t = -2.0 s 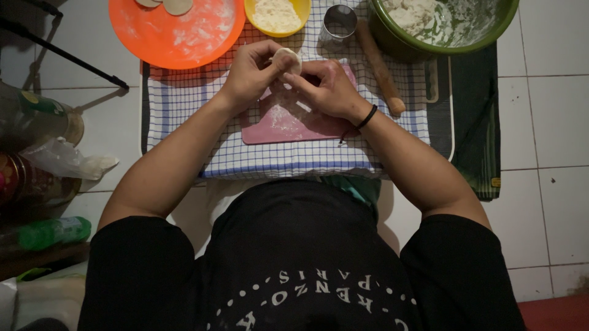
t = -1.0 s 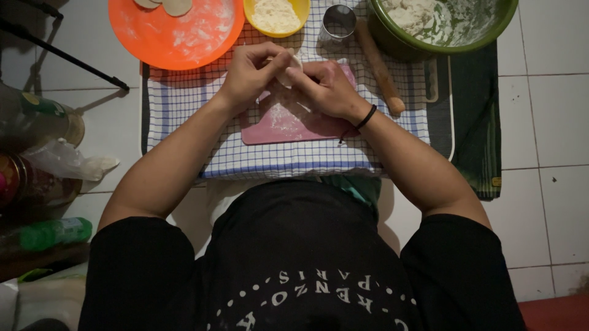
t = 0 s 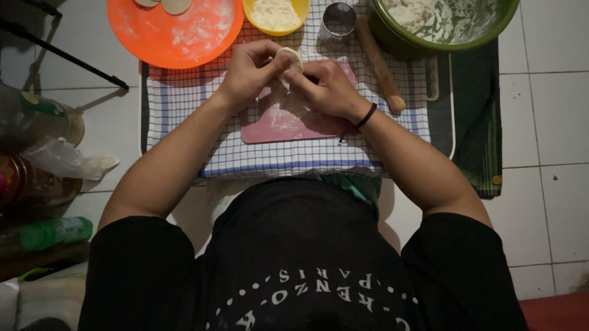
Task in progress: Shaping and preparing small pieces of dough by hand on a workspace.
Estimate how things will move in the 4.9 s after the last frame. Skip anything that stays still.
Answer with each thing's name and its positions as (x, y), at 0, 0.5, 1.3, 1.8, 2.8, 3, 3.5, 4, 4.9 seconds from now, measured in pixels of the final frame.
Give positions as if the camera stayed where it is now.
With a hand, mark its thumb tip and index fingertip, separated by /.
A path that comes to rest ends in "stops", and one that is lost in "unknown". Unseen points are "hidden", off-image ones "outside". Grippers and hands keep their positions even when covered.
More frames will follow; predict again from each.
small flat dough disc: (289, 63) (289, 59) (294, 69) (292, 75) (289, 78) (290, 78) (292, 75) (296, 73) (295, 64)
left hand: (288, 60)/(291, 61) (289, 62)/(291, 64) (288, 61)/(290, 70) (291, 62)/(291, 69) (292, 58)/(295, 67) (292, 60)/(293, 69) (290, 59)/(298, 56) (294, 82)/(299, 54) (290, 71)/(288, 74)
right hand: (289, 77)/(298, 93) (290, 76)/(293, 85) (291, 74)/(297, 88) (290, 73)/(295, 89) (294, 70)/(301, 91) (294, 70)/(303, 91) (299, 65)/(304, 87) (301, 64)/(303, 86) (300, 70)/(297, 85)

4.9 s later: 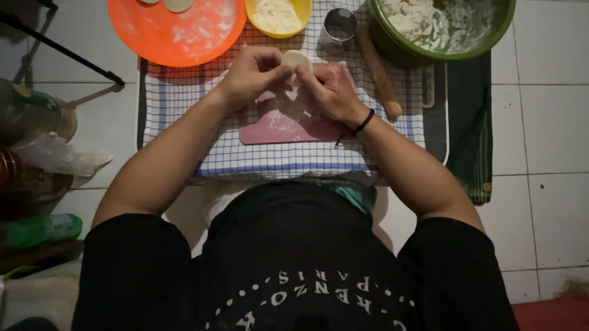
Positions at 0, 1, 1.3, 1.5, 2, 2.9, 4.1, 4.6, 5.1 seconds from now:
small flat dough disc: (296, 65) (297, 77) (299, 72) (297, 74) (298, 68) (299, 79) (300, 83) (298, 86) (297, 87)
left hand: (291, 72)/(289, 74) (293, 71)/(292, 73) (293, 66)/(294, 69) (296, 72)/(299, 72) (298, 85)/(299, 59) (300, 61)/(302, 67) (302, 70)/(301, 77) (303, 69)/(304, 70) (305, 80)/(305, 78)
right hand: (301, 71)/(297, 86) (291, 87)/(301, 100) (293, 84)/(294, 94) (292, 86)/(300, 95) (305, 68)/(306, 88) (304, 64)/(318, 94) (292, 83)/(316, 103) (293, 86)/(314, 105) (295, 91)/(311, 104)

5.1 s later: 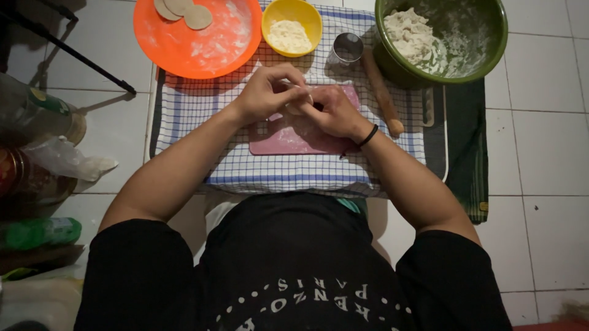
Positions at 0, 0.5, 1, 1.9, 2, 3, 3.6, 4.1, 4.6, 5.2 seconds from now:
small flat dough disc: (300, 101) (301, 98) (301, 94) (304, 90) (303, 90) (304, 86) (305, 84) (307, 86) (309, 85) (306, 80)
left hand: (308, 94)/(308, 92) (308, 87)/(309, 79) (303, 84)/(305, 79) (305, 87)/(309, 74) (305, 87)/(309, 74) (303, 86)/(302, 81) (302, 85)/(301, 83) (302, 87)/(299, 82) (301, 84)/(301, 79) (298, 75)/(297, 75)
right hand: (298, 105)/(313, 117) (298, 101)/(312, 117) (299, 100)/(302, 109) (302, 99)/(305, 103) (302, 99)/(303, 101) (301, 101)/(307, 104) (297, 95)/(300, 97) (301, 98)/(301, 99) (300, 95)/(304, 93) (302, 93)/(301, 90)

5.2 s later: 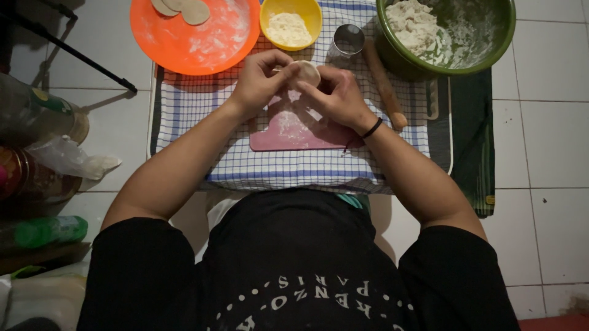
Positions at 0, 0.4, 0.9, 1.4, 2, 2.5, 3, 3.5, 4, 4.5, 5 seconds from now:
small flat dough disc: (306, 74) (304, 74) (298, 78) (301, 86) (298, 93) (298, 94) (296, 91) (299, 84) (300, 77) (303, 78) (295, 89)
left hand: (297, 69)/(296, 70) (298, 75)/(295, 73) (301, 77)/(300, 78) (300, 72)/(299, 78) (303, 79)/(299, 85) (302, 78)/(300, 82) (300, 78)/(298, 80) (295, 71)/(295, 72) (296, 73)/(290, 79) (295, 72)/(294, 78) (299, 73)/(298, 79)
right hand: (301, 88)/(300, 85) (303, 89)/(301, 88) (302, 92)/(302, 96) (304, 90)/(299, 96) (301, 94)/(305, 106) (301, 93)/(299, 103) (302, 88)/(308, 99) (302, 90)/(305, 98) (304, 89)/(306, 93) stops

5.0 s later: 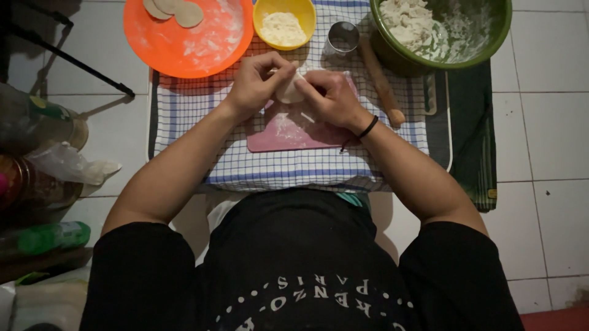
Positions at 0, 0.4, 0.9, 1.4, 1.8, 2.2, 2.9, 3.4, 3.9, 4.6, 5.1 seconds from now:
small flat dough disc: (290, 87) (293, 90) (300, 74) (298, 76) stops
left hand: (293, 71)/(293, 77) (296, 75)/(297, 80) (293, 81)/(296, 71) (291, 71)/(297, 70) (292, 75)/(298, 74) (290, 69)/(296, 65) (295, 81)/(295, 57) (293, 77)/(298, 59) (292, 76)/(299, 58) (293, 79)/(295, 61) (294, 76)/(295, 64)
right hand: (300, 86)/(300, 91) (296, 95)/(299, 104) (304, 82)/(305, 94) (304, 81)/(311, 99) (301, 85)/(307, 101) (300, 87)/(308, 101) (307, 77)/(306, 96) (302, 82)/(303, 99) (304, 77)/(307, 97) (305, 78)/(311, 98) (305, 78)/(304, 95)

